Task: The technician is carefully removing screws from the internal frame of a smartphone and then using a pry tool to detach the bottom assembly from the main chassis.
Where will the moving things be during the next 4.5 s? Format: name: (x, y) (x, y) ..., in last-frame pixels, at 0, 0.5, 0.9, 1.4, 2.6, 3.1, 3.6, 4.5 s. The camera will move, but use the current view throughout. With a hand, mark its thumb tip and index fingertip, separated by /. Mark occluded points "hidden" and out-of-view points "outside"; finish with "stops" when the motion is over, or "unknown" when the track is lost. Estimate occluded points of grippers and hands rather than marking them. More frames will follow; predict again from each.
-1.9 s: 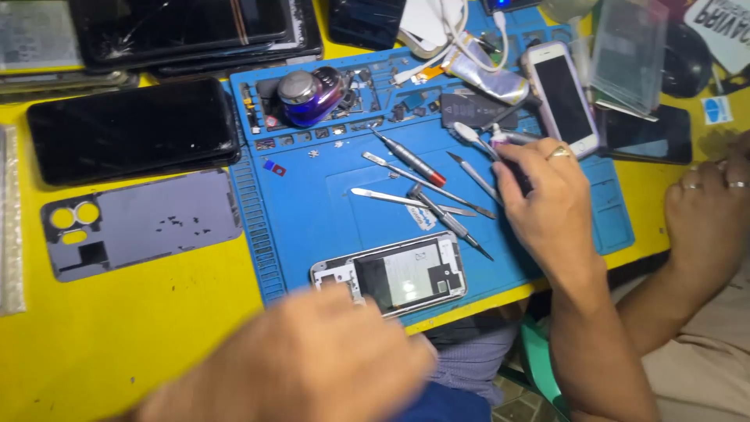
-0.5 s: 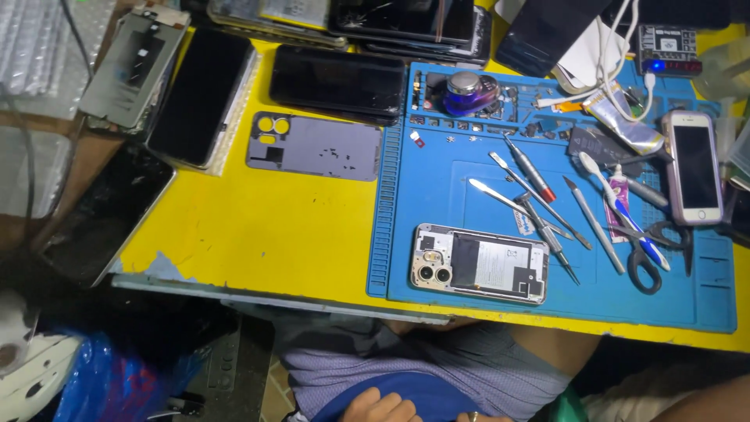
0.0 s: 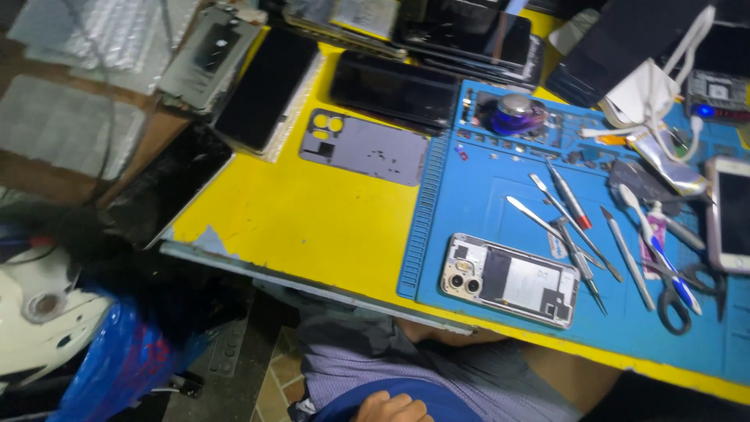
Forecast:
metal tweezers: hidden hidden (528, 291) (501, 267) (512, 268) (590, 220) (605, 236) (605, 236)
silver precision screwdriver with round cap: (580, 263) (580, 263) (580, 263) (580, 263) (580, 263) (580, 263) (577, 248) (535, 270)

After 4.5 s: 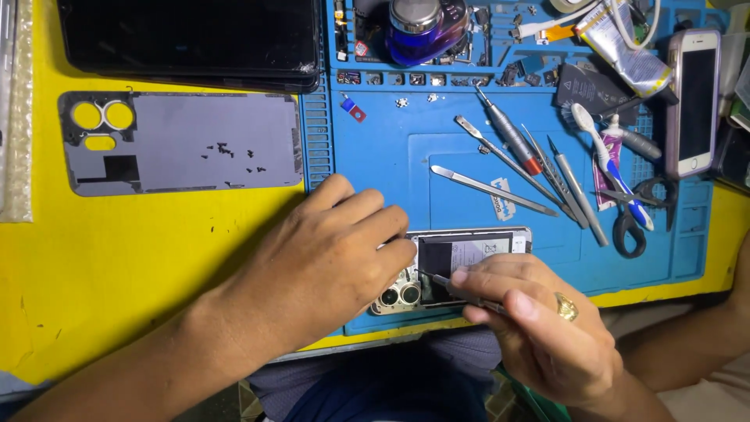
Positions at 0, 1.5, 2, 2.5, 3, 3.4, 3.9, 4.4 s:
silver precision screwdriver with round cap: (480, 300) hidden (483, 309) (492, 307) (467, 294) (440, 280) (439, 282) (425, 258)
left hand: (392, 238)/(378, 266) (471, 313)/(448, 272) (414, 268)/(386, 281) (415, 271)/(401, 266) (374, 246)/(368, 245) (388, 269)/(412, 244) (408, 287)/(435, 266) (407, 286)/(420, 261)
right hand: (481, 309)/(512, 292) (541, 350)/(502, 322) (492, 322)/(496, 322) (518, 316)/(518, 303) (497, 303)/(500, 276) (415, 306)/(437, 289) (457, 298)/(443, 287) (413, 321)/(418, 279)

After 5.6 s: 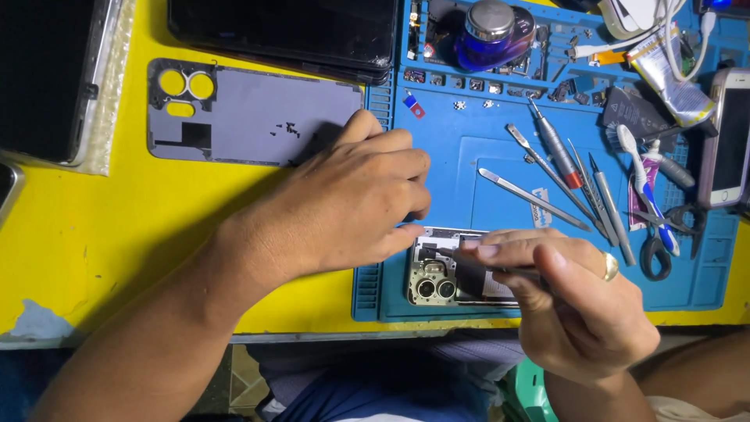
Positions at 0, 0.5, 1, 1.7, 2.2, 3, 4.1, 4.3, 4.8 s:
metal tweezers: (594, 195) (594, 195) (594, 195) (594, 195) (594, 195) (594, 195) (593, 225) (524, 269) (517, 270)
silver precision screwdriver with round cap: (502, 267) (483, 270) (501, 282) (499, 275) (497, 270) (643, 225) (639, 185) stops
left hand: (423, 229)/(407, 221) (423, 236)/(406, 219) (445, 282)/(457, 280) (452, 262)/(428, 266) (424, 236)/(426, 235) (436, 261)/(418, 276) (296, 132)/(281, 141) (302, 126)/(277, 146) (359, 140)/(323, 142)
right hand: (512, 281)/(549, 251) (447, 269)/(482, 275) (499, 309)/(478, 292) (486, 269)/(493, 246) (517, 287)/(501, 286) (618, 235)/(671, 191) (590, 231)/(598, 207) (534, 282)/(525, 260) (538, 282)/(523, 269)

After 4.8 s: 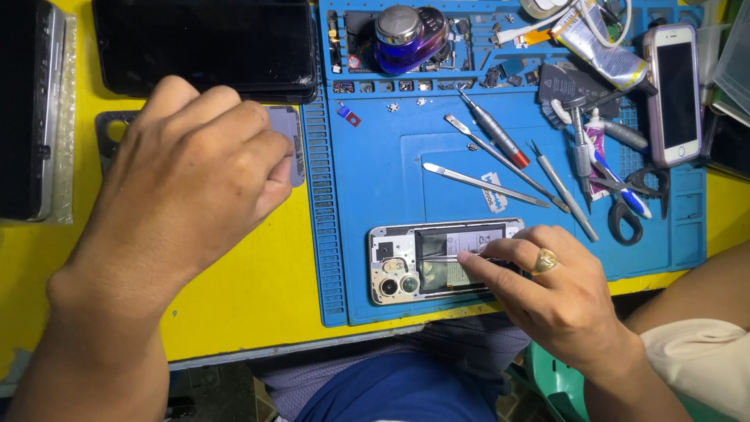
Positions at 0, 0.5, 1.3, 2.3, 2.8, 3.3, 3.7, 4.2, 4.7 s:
metal tweezers: (462, 256) (462, 257) (453, 259) (449, 258) (434, 246) (421, 245) (423, 245) (521, 192) (539, 145)
left hand: (288, 155)/(252, 162) (328, 183)/(310, 210) (392, 260)/(370, 277) (395, 265)/(374, 274) (392, 241)/(363, 254) (353, 241)/(343, 268) (361, 242)/(348, 267) (306, 171)/(299, 182) (231, 172)/(237, 162)
right hand: (484, 264)/(465, 253) (486, 262)/(467, 252) (479, 270)/(457, 255) (476, 263)/(455, 251) (463, 249)/(444, 242) (448, 249)/(427, 241) (439, 253)/(427, 240) (529, 195)/(526, 186) (555, 170)/(560, 156)

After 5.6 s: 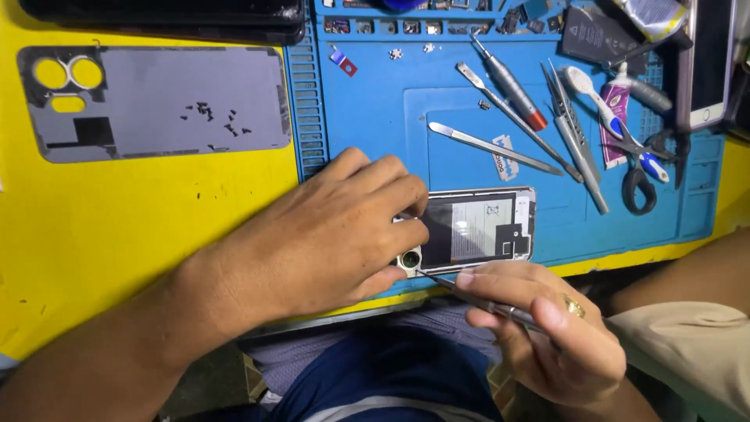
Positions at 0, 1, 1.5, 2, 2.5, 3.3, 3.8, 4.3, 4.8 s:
silver precision screwdriver with round cap: (492, 306) (483, 310) (475, 321) (494, 316) (515, 353) (605, 127) (597, 139) stops
left hand: (401, 279)/(405, 245) (405, 283)/(404, 248) (449, 293)/(442, 297) (425, 261)/(395, 269) (449, 290)/(425, 296) (391, 241)/(364, 237) (189, 129)/(192, 110) (410, 300)/(420, 196) (425, 282)/(445, 186)
right hand: (479, 315)/(542, 300) (490, 355)/(443, 313) (435, 389)/(459, 355) (516, 350)/(513, 338) outside/(532, 419) (619, 130)/(629, 115) (607, 189)/(609, 183) (601, 187)/(601, 183) (493, 279)/(520, 228)

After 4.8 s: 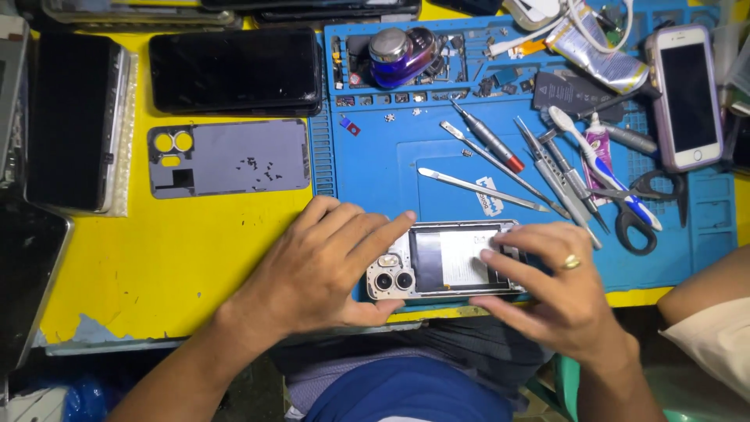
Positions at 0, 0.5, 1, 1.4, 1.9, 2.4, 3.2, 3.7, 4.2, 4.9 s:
opened gold smartphone: (444, 260) (447, 243) (361, 124) outside outside outside outside (229, 28) (157, 66) (168, 78)
small SIM ejector pin: hidden hidden hidden outside outside outside outside (308, 110) (236, 140) (231, 165)
left hand: (403, 298)/(409, 216) (434, 245)/(426, 245) (361, 128)/(359, 122) unknown
right hand: (470, 302)/(487, 255) (451, 262)/(453, 241) unknown

